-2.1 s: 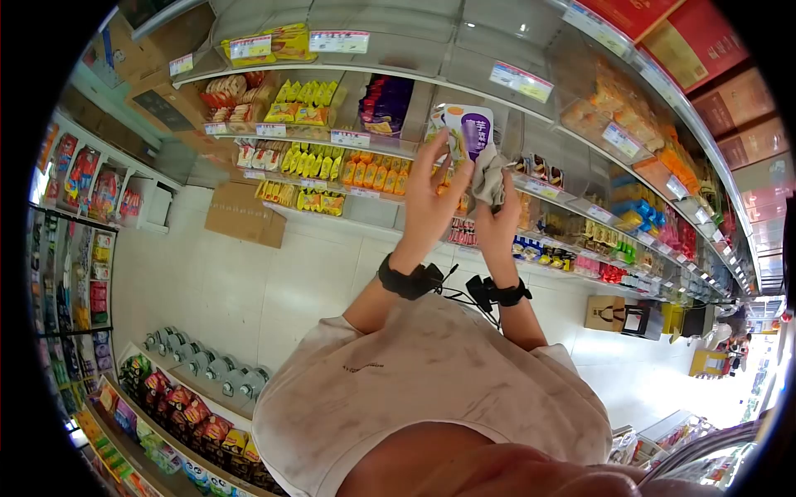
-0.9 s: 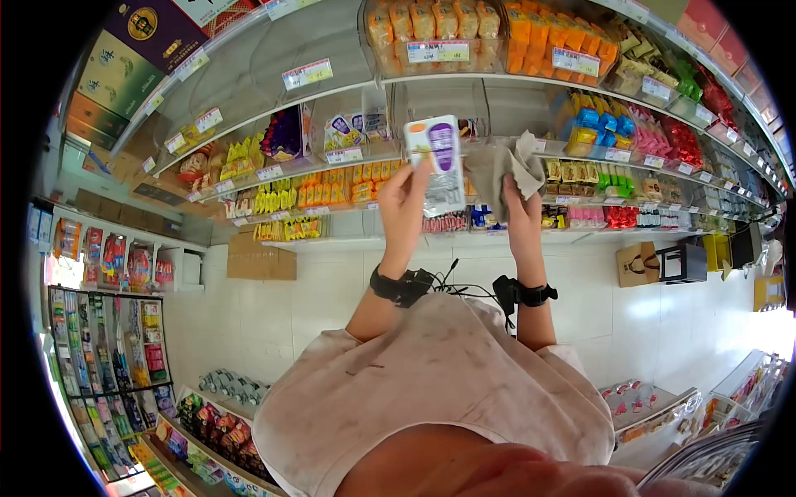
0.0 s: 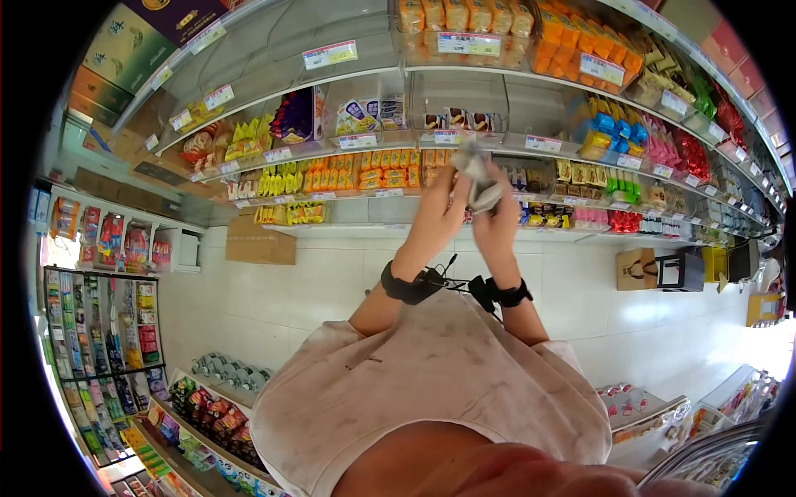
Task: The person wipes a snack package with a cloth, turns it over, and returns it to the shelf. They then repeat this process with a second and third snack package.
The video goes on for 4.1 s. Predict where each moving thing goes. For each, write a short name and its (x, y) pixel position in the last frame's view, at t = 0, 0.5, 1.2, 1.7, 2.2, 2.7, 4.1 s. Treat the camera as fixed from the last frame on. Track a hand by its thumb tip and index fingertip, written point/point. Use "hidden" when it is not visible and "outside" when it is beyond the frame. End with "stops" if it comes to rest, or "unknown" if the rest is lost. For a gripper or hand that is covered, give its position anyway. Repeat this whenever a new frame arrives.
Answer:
gray cloth: (479, 183) (403, 152) (369, 143) (290, 164) (344, 140) (322, 151) (350, 130)
white and purple snack packet: (468, 168) (361, 149) (328, 170) (278, 138) (319, 130) (301, 143) (349, 113)
left hand: (470, 178)/(469, 179) (368, 167)/(371, 158) (305, 169)/(314, 171) (274, 141)/(299, 152) (279, 140)/(279, 132) (284, 151)/(299, 131) (342, 122)/(350, 115)
right hand: (482, 194)/(485, 166) (394, 165)/(395, 158) (356, 177)/(351, 152) (288, 167)/(282, 132) (334, 144)/(345, 122) (311, 161)/(319, 149) (354, 132)/(347, 116)

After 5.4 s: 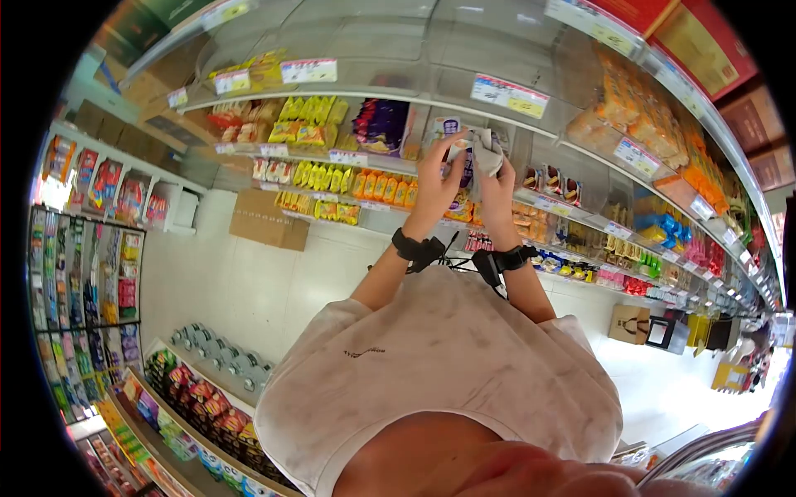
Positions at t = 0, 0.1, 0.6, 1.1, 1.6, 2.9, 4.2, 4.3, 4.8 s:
gray cloth: (488, 152) (464, 165) (407, 217) (407, 243) (508, 255) (611, 273) (471, 236) (439, 244) (399, 220)
white and purple snack packet: (463, 162) (438, 170) (371, 187) (386, 179) (518, 209) (614, 255) (411, 206) (388, 202) (375, 192)
left hand: (464, 154)/(466, 136) (435, 158)/(432, 141) (365, 189)/(357, 174) (378, 187)/(414, 181) (525, 218)/(517, 211) (600, 272)/(599, 249) (402, 212)/(399, 201) (377, 214)/(378, 203) (377, 211)/(390, 204)
right hand: (479, 157)/(480, 143) (452, 159)/(455, 147) (413, 227)/(398, 189) (394, 233)/(400, 190) (508, 254)/(517, 228) (603, 270)/(611, 255) (462, 226)/(462, 211) (429, 228)/(428, 215) (379, 212)/(392, 174)

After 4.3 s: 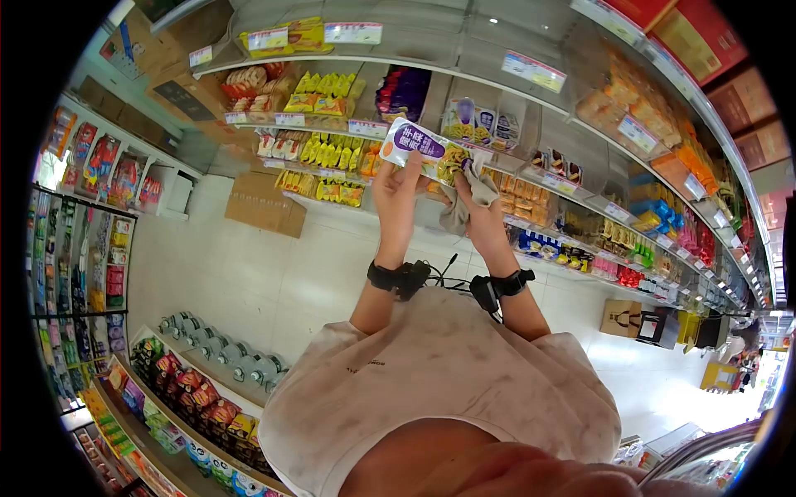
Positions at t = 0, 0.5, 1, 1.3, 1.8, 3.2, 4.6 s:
gray cloth: (470, 195) (435, 168) (456, 157) (464, 167) (525, 161) (526, 137) (440, 160)
white and purple snack packet: (425, 152) (411, 144) (422, 156) (436, 175) (456, 161) (484, 114) hidden
left hand: (416, 159)/(416, 151) (411, 163)/(423, 158) (410, 162)/(414, 164) (421, 178)/(422, 180) (446, 174)/(441, 173) (503, 137)/(510, 130) (411, 134)/(405, 119)
right hand: (463, 177)/(459, 169) (415, 161)/(431, 126) (436, 157)/(441, 153) (449, 155)/(447, 154) (508, 153)/(519, 142) (523, 131)/(521, 127) (435, 161)/(440, 137)

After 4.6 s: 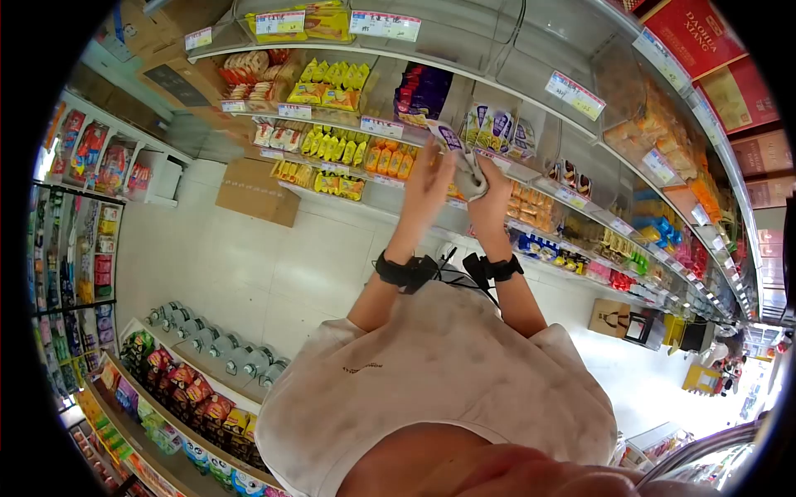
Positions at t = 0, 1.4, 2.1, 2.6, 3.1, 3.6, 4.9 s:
gray cloth: (470, 178) (596, 250) (612, 279) (631, 265) (612, 260) (583, 227) (572, 234)
white and purple snack packet: (450, 144) (557, 241) (593, 246) (604, 257) (602, 240) (587, 208) (551, 237)
left hand: (449, 154)/(439, 132) (562, 235)/(560, 234) (591, 266)/(592, 246) (611, 251)/(607, 242) (609, 235)/(606, 230) (599, 235)/(588, 230) (552, 257)/(544, 249)
right hand: (464, 178)/(472, 153) (613, 245)/(611, 234) (609, 287)/(619, 274) (636, 266)/(631, 254) (629, 263)/(608, 242) (574, 254)/(591, 228) (575, 232)/(570, 225)

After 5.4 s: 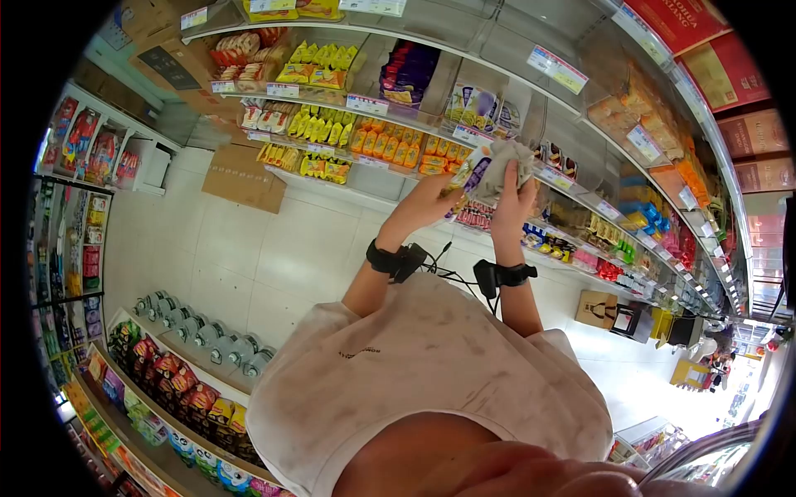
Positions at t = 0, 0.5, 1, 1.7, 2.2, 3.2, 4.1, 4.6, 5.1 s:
gray cloth: (507, 168) (440, 166) (511, 139) (510, 116) (523, 121) (531, 124) (429, 174) (520, 184) (583, 237)
white and purple snack packet: (474, 176) (430, 177) (471, 125) (496, 102) hidden hidden hidden hidden hidden
white and purple snack packet: hidden hidden hidden hidden hidden (504, 123) (408, 132) (510, 158) (566, 210)
left hand: (463, 195)/(463, 189) (432, 178)/(438, 173) (469, 127)/(472, 123) (492, 105)/(503, 87) (501, 124)/(503, 122) (514, 114)/(512, 110) (415, 136)/(430, 137) (508, 168)/(503, 174) (569, 202)/(563, 209)
right hand: (508, 164)/(507, 156) (443, 179)/(442, 154) (506, 141)/(506, 134) (515, 117)/(517, 115) (525, 125)/(527, 126) (521, 121)/(517, 121) (431, 183)/(430, 146) (503, 188)/(501, 186) (582, 234)/(571, 224)

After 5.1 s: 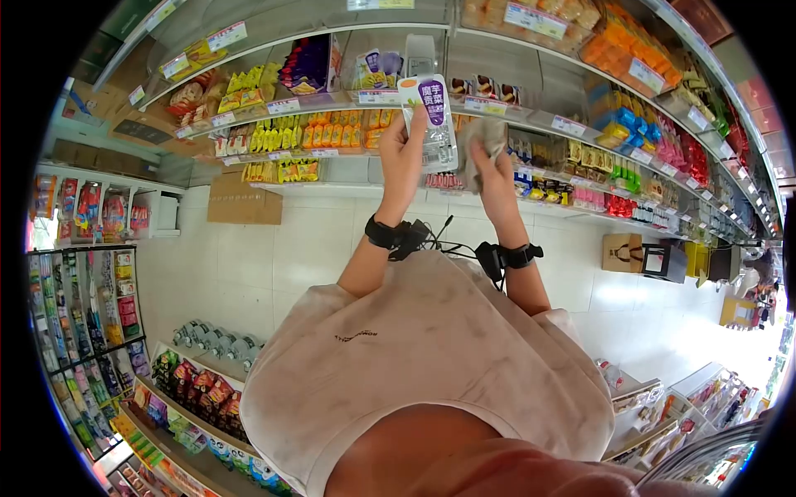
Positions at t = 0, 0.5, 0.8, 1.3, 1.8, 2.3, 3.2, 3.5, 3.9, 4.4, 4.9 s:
gray cloth: (485, 147) (547, 158) (537, 157) (444, 114) (379, 124) (406, 99) (380, 86) (447, 59) (459, 64) (341, 102) (310, 124)
white and purple snack packet: (428, 121) (519, 162) (507, 156) (443, 128) (343, 121) (343, 106) (385, 66) stops
white and purple snack packet: hidden hidden hidden hidden hidden hidden hidden (420, 65) (417, 67) (312, 88) (285, 95)
left hand: (421, 110)/(433, 123) (516, 170)/(503, 156) (508, 161)/(498, 143) (451, 134)/(458, 139) (332, 124)/(336, 125) (330, 112)/(338, 118) (370, 73)/(374, 51) (420, 80)/(427, 62) (416, 70)/(415, 65) (301, 68)/(312, 72) (277, 106)/(301, 106)
right hand: (475, 143)/(469, 138) (533, 155)/(528, 149) (527, 151)/(522, 145) (437, 137)/(441, 111) (369, 115)/(365, 119) (386, 98)/(389, 102) (384, 92)/(376, 78) (437, 63)/(445, 52) (449, 59)/(454, 51) (329, 106)/(334, 104) (299, 132)/(300, 97)

